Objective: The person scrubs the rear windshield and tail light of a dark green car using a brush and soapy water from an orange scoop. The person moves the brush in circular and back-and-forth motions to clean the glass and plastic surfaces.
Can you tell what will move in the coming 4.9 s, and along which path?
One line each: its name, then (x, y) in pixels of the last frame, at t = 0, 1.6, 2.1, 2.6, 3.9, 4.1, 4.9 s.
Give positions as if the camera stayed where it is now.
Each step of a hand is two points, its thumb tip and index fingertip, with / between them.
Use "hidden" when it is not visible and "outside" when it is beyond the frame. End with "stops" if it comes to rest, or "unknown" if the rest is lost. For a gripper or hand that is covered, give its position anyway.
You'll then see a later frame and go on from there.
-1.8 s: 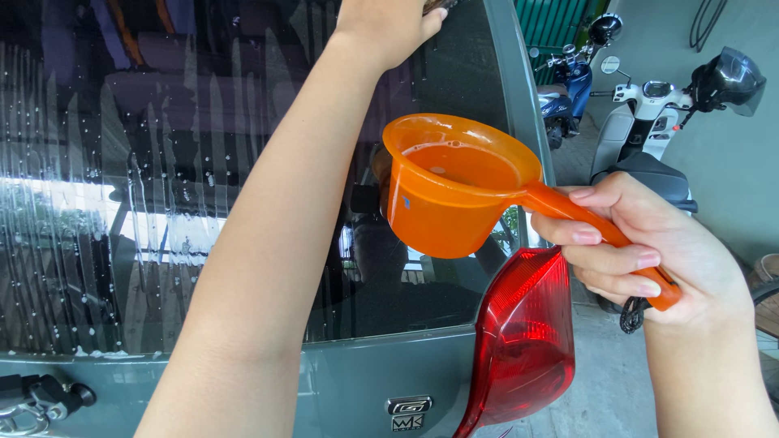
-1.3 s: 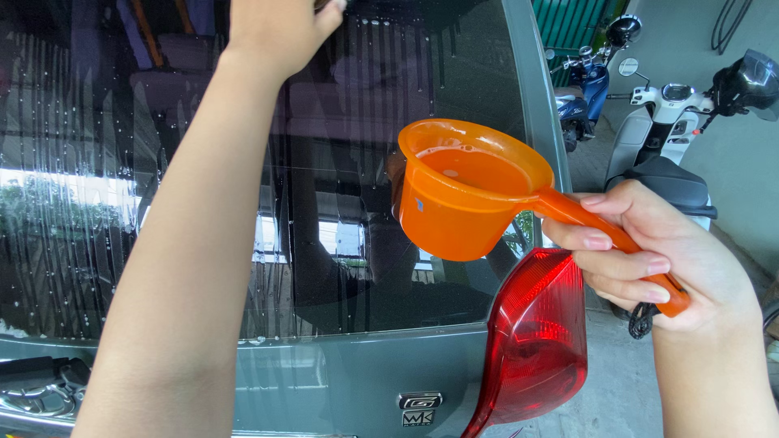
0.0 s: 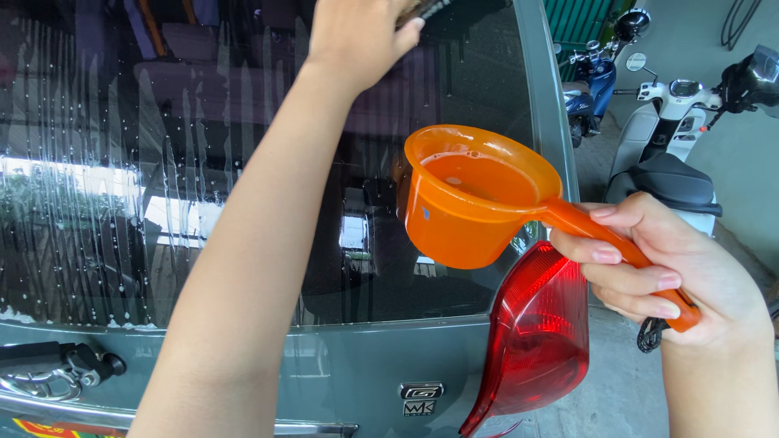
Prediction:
orange plastic water scoop: (492, 197) (494, 206) (490, 207) (485, 209) (498, 206) (502, 208) (500, 216)
wooden scrub brush: (420, 7) (458, 7) (299, 9) (376, 14) (429, 15) (424, 11) (466, 44)
left hand: (419, 23)/(407, 5) (459, 21)/(448, 3) (314, 5)/(297, 21) (385, 29)/(376, 4) (416, 10)/(410, 4) (416, 31)/outside (452, 73)/(480, 19)
right hand: (600, 208)/(613, 250) (598, 225)/(613, 261) (593, 221)/(609, 260) (588, 224)/(603, 262) (599, 217)/(615, 257) (604, 221)/(622, 261) (604, 230)/(617, 268)

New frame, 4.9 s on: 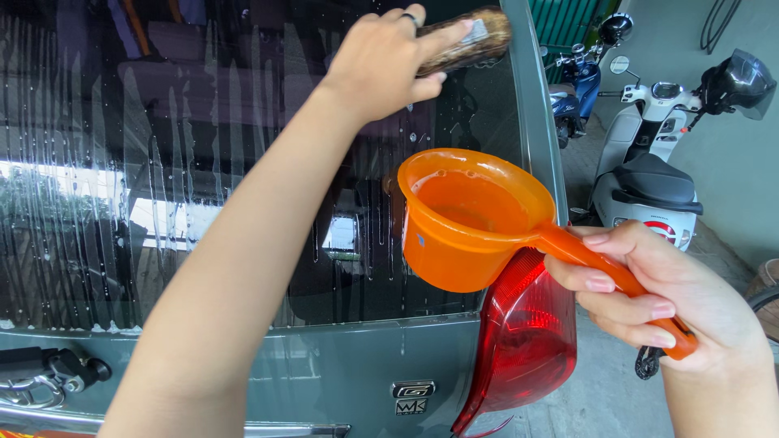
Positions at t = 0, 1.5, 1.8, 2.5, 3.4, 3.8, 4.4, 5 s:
orange plastic water scoop: (486, 220) (482, 227) (484, 224) (467, 228) (447, 231) (440, 233) (439, 234) (428, 233)
wooden scrub brush: (453, 46) (375, 27) (387, 17) (344, 35) (347, 57) (290, 22) (347, 39) (278, 34)
left hand: (439, 76)/(466, 22) (363, 56)/(375, 4) (394, 41)/(389, 3) (335, 70)/(339, 8) (336, 96)/(346, 35) (289, 53)/outside (344, 78)/(344, 13) (273, 69)/(264, 4)
right hand: (588, 236)/(601, 274) (586, 244)/(601, 283) (586, 242)/(599, 279) (564, 242)/(582, 281) (544, 246)/(561, 281) (537, 245)/(552, 284) (536, 253)/(543, 287) (518, 246)/(525, 280)

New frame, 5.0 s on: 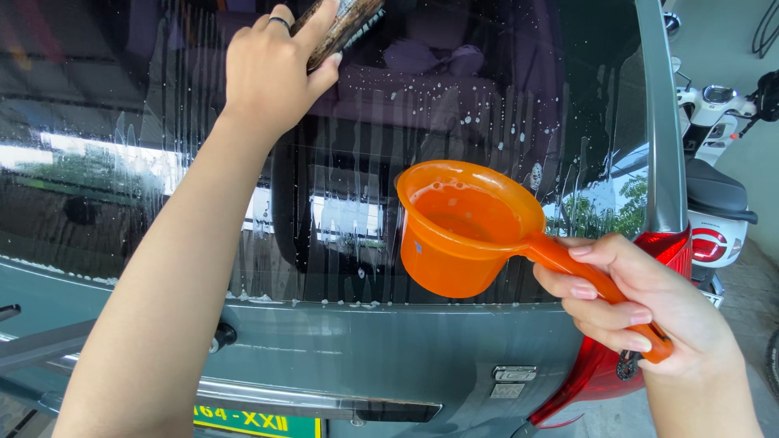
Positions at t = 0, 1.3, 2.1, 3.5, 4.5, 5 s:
orange plastic water scoop: (478, 227) (477, 233) (472, 241) (413, 240) (393, 234) (379, 233)
wooden scrub brush: (340, 26) (310, 35) (371, 65) (321, 78) (305, 54) (250, 74)
left hand: (332, 61)/outside (314, 72)/(301, 5) (361, 108)/(369, 43) (314, 122)/(316, 57) (306, 100)/(296, 35) (249, 118)/(237, 55)
right hand: (574, 246)/(581, 281) (572, 249)/(585, 281) (570, 248)/(587, 291) (505, 254)/(514, 292) (483, 248)/(487, 281) (466, 243)/(471, 281)

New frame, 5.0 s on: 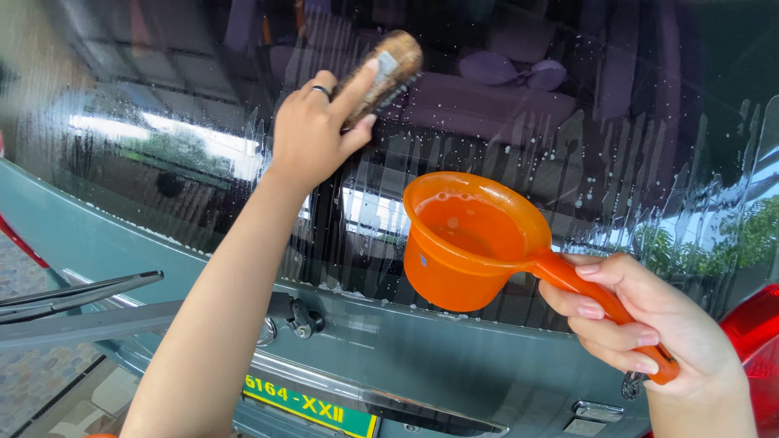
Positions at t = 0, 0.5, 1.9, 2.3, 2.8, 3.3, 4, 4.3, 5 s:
orange plastic water scoop: (486, 242) (476, 238) (469, 236) (465, 238) (464, 239) (464, 240) (456, 240) (456, 240) (450, 245)
wooden scrub brush: (379, 80) (344, 33) (334, 23) (375, 57) (297, 35) (314, 13) (269, 19) (280, 10) (315, 40)
left hand: (368, 120)/(372, 64) (347, 75)/(333, 14) (339, 64)/(324, 4) (372, 99)/(372, 39) (307, 76)/(279, 19) (322, 57)/outside (284, 59)/(248, 1) (296, 44)/outside (320, 81)/(298, 21)
right hand: (581, 263)/(585, 303) (571, 257)/(575, 297) (563, 251)/(572, 291) (561, 257)/(565, 286) (559, 255)/(562, 286) (556, 254)/(563, 294) (550, 253)/(561, 293) (546, 253)/(549, 291) (541, 255)/(551, 296)

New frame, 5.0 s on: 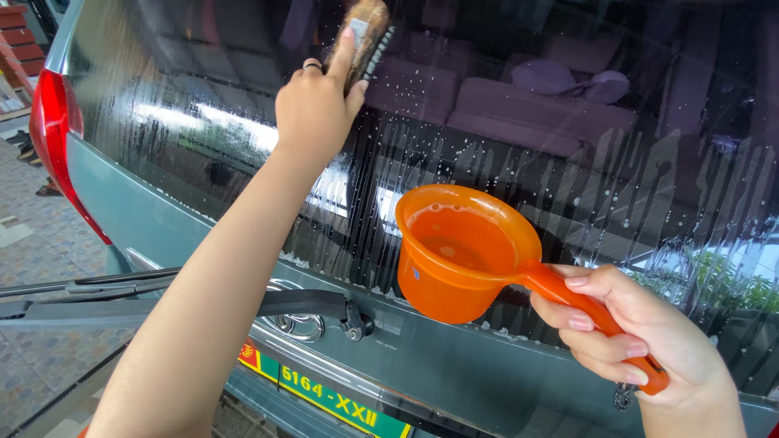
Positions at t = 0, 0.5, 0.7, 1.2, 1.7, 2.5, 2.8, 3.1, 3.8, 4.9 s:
orange plastic water scoop: (477, 254) (484, 257) (484, 255) (481, 256) (483, 259) (473, 259) (467, 259) (462, 261) (454, 264) (458, 258)
wooden scrub brush: (358, 46) (330, 23) (363, 22) (380, 49) (329, 21) (385, 73) (335, 57) (342, 57) (351, 99) (361, 140)
left hand: (360, 85)/(344, 28) (341, 55)/outside (370, 61)/outside (380, 93)/(368, 32) (344, 52)/outside (385, 120)/(375, 58) (342, 101)/(318, 42) (350, 102)/(327, 43) (349, 145)/(346, 75) (354, 186)/(371, 110)
right hand: (572, 273)/(580, 316) (576, 279)/(583, 321) (578, 276)/(586, 318) (572, 276)/(583, 315) (575, 286)/(577, 320) (564, 279)/(569, 318) (559, 279)/(563, 318) (552, 283)/(556, 320) (540, 284)/(543, 323) (544, 278)/(549, 321)

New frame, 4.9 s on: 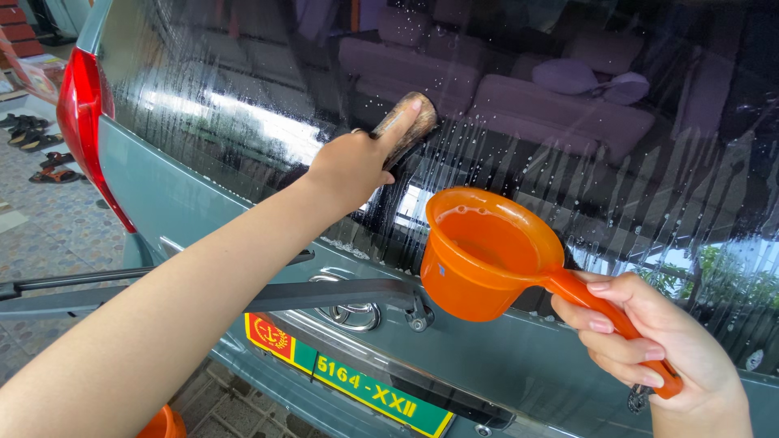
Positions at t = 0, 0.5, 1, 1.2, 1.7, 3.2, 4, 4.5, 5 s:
orange plastic water scoop: (500, 254) (509, 261) (517, 259) (518, 262) (518, 264) (517, 270) (531, 267) (537, 273) (545, 277)
wooden scrub brush: (399, 131) (404, 95) (444, 141) (433, 142) (429, 108) (427, 139) (470, 120) (431, 117) (470, 106)
left hand: (390, 178)/(412, 101) (400, 145)/(412, 67) (430, 190)/(457, 115) (420, 194)/(445, 117) (422, 163)/(441, 82) (418, 183)/(434, 121) (474, 166)/(478, 100) (433, 160)/(438, 97) (466, 152)/(479, 87)
right hand: (591, 276)/(598, 320) (603, 289)/(603, 330) (611, 291)/(614, 333) (611, 295)/(618, 334) (609, 297)/(619, 337) (610, 306)/(602, 341) (623, 316)/(585, 323) (631, 322)/(591, 330) (641, 329)/(601, 336)

